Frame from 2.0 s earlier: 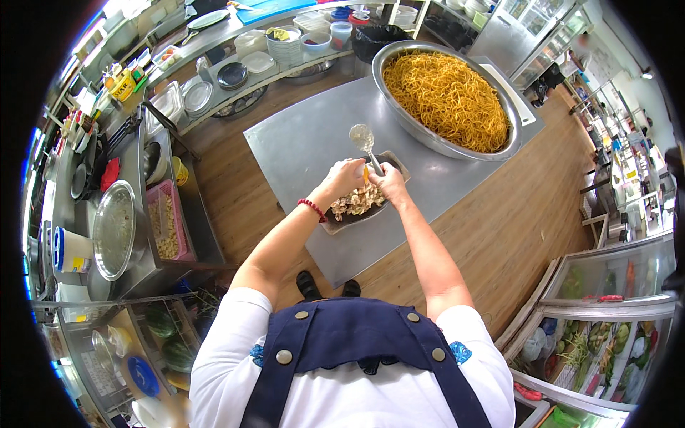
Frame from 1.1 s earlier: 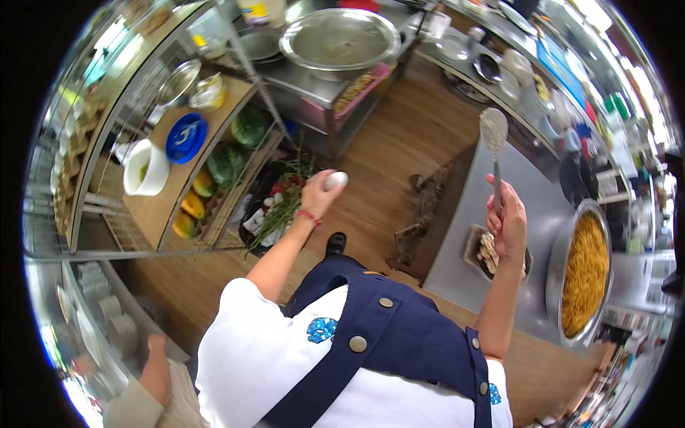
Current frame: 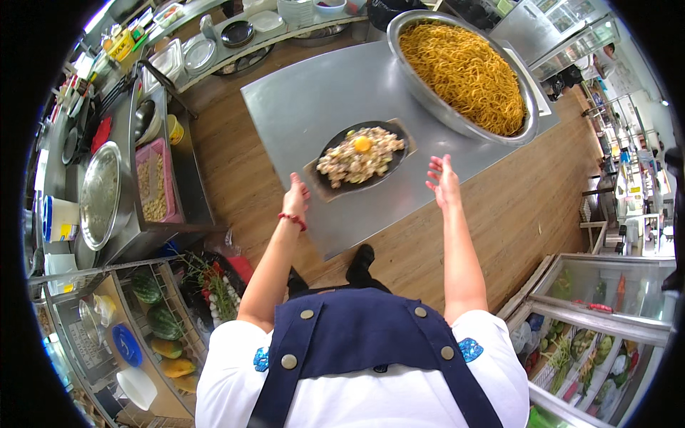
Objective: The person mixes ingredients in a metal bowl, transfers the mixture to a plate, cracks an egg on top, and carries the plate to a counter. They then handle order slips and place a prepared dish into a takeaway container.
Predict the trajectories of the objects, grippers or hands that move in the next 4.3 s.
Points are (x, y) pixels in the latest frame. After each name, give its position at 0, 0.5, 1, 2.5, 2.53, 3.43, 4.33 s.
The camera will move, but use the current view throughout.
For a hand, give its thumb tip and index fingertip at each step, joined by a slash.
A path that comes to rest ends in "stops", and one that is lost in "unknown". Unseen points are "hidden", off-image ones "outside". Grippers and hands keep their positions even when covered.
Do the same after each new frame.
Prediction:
oval sizzling plate of chopped meat on wooden base: (360, 157) (358, 154) (359, 146) (544, 205) (548, 202) (603, 169) (617, 152)
left hand: (294, 172)/(308, 184) (285, 164)/(310, 165) (294, 142)/(321, 141) (537, 165)/(539, 182) (543, 163)/(546, 180) (604, 143)/(604, 154) (618, 135)/(617, 142)
right hand: (443, 155)/(425, 161) (433, 147)/(417, 156) (456, 226)/(438, 228) (568, 241)/(556, 230) (572, 238)/(561, 228) (615, 195)/(609, 187) (627, 170)/(622, 166)

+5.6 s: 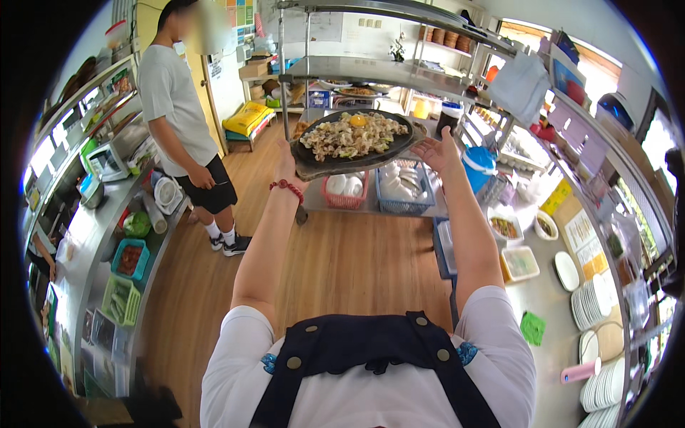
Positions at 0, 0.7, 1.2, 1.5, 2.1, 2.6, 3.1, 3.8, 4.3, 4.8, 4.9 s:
oval sizzling plate of chopped meat on wooden base: (353, 139) (324, 85) (330, 69) stops
black pen: hidden hidden hidden hidden hidden (584, 182) (565, 145) (568, 168) (580, 197) stops
pink order slip: hidden hidden hidden (563, 119) (563, 119) (563, 119) (563, 119) (564, 120) (563, 124) (527, 162) (525, 165)
left hand: (280, 138)/(308, 136) (291, 86)/(301, 90) (310, 80)/(296, 89) (381, 120)/(376, 113) (467, 163)/(469, 157) (517, 150)/(520, 150) (551, 119)/(552, 114) (557, 122)/(558, 112) (556, 130)/(560, 125) (522, 165)/(525, 162) (521, 170)/(523, 166)
right hand: (447, 125)/(419, 137) (438, 124)/(422, 126) (441, 151)/(425, 150) (476, 161)/(462, 156) (527, 154)/(533, 149) (590, 198)/(595, 191) (572, 150)/(574, 157) (580, 179)/(581, 176) (589, 209)/(593, 207) stops

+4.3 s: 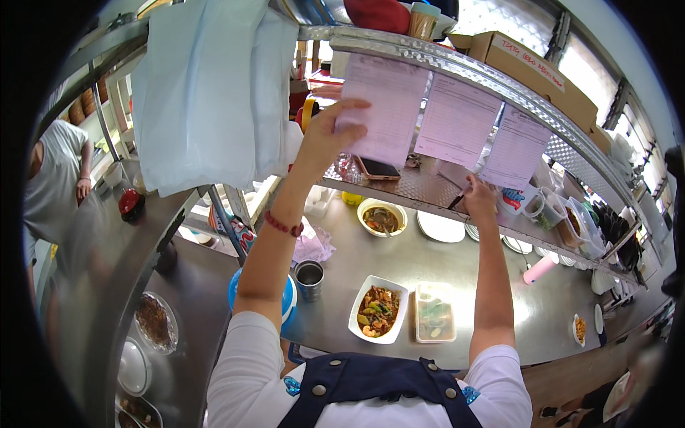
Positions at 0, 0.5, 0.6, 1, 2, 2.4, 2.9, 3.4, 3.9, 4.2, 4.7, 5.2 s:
black pen: (460, 197) (462, 196) (462, 197) (457, 200) (492, 200) stops
pink order slip: (381, 109) (308, 195) (306, 197) (310, 245) (330, 227) stops
white tissue: hidden hidden hidden hidden hidden hidden hidden hidden (458, 322) (397, 283) (373, 285) (371, 294)
left hand: (364, 134)/(365, 110) (301, 202)/(298, 189) (302, 204)/(297, 192) (306, 251)/(300, 252) (401, 338)/(401, 328) (480, 347)/(483, 339) (523, 328)/(519, 317) (502, 354)/(494, 345) (460, 320)/(464, 306) (390, 290)/(394, 277) (366, 295)/(372, 289) (362, 313)/(362, 315)
right hand: (471, 188)/(470, 177) (477, 186)/(476, 175) (478, 188)/(477, 178) (486, 189)/(479, 173) (570, 306)/(570, 302) (584, 352)/(579, 355) (600, 244)/(597, 242) (533, 294)/(530, 290) (465, 324)/(464, 322) (422, 311)/(420, 309) (411, 326)/(408, 327) (419, 369)/(415, 373)

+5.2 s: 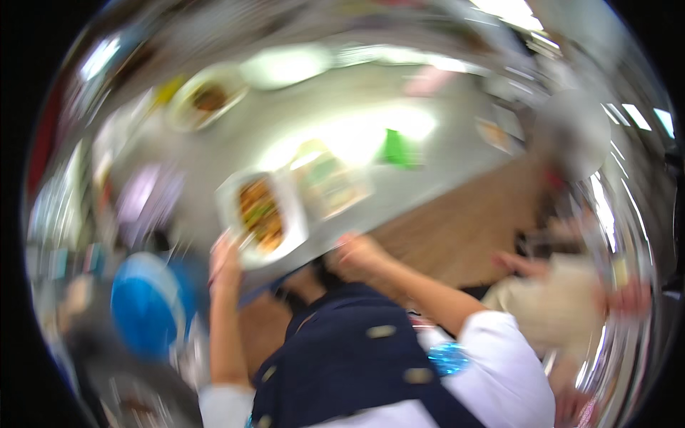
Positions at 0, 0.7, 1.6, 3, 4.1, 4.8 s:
square white bowl of shrimp and vegetables: (261, 216) (261, 216) (271, 202) (262, 216) (273, 215) (244, 229)
white tissue: (235, 208) (244, 233) (249, 207) (272, 243) (281, 230) (293, 230)
left hand: (243, 235)/(245, 232) (230, 238)/(236, 233) (249, 218)/(251, 215) (273, 248)/(264, 243) (268, 238)/(264, 227) (285, 246)/(282, 231)
right hand: (338, 240)/(337, 243) (344, 227)/(335, 229) (304, 214)/(296, 217) (298, 195)/(294, 202) (311, 203)/(301, 208) (296, 222)/(291, 217)

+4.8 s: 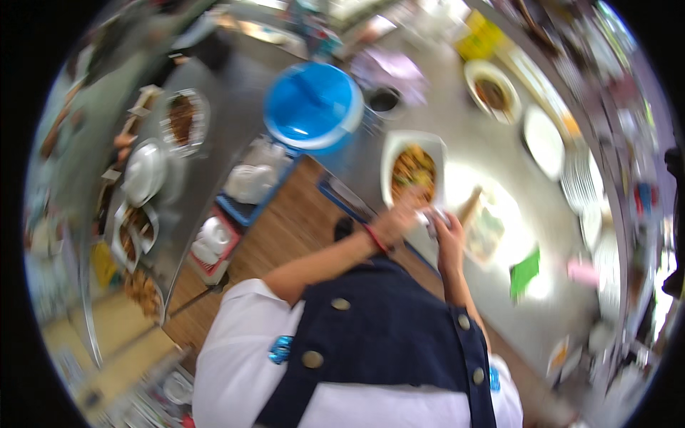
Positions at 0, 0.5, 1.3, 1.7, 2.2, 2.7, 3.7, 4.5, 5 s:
square white bowl of shrimp and vegetables: (413, 173) (414, 177) (412, 178) (401, 187) (237, 254) (164, 224) (178, 247) stops
white tissue: (430, 217) (395, 212) (472, 203) hidden hidden hidden hidden hidden hidden
white plate of fried chicken: (144, 294) (144, 294) (144, 294) (144, 294) (144, 294) (144, 294) (132, 297) (137, 327) (137, 327)
left hand: (415, 217)/(427, 208) (387, 198)/(392, 206) (389, 213)/(391, 204) (382, 223)/(388, 212) (253, 284)/(258, 266) (185, 247)/(189, 237) (159, 287)/(161, 288) (174, 257)/(180, 255) (124, 305)/(109, 296)
right hand: (437, 217)/(437, 211) (401, 217)/(402, 215) (471, 209)/(478, 201) (637, 243)/(642, 239) (586, 282)/(595, 275) (253, 246)/(251, 229) (141, 219)/(144, 224) (174, 305)/(180, 306) (148, 301)/(156, 294)

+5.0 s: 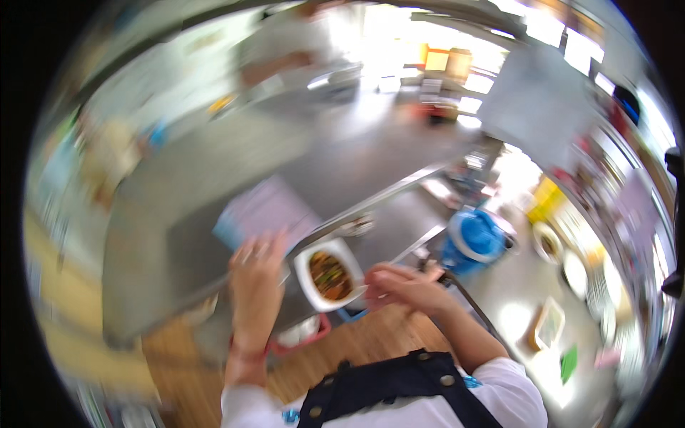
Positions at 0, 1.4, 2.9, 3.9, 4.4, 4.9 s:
pink and blue order slips: (268, 217) (593, 354) hidden hidden hidden hidden
left hand: (283, 267)/(282, 238) (576, 347)/(583, 327) (598, 394)/(601, 394) outside outside unknown
right hand: (380, 272)/(363, 280) (585, 365)/(584, 356) unknown

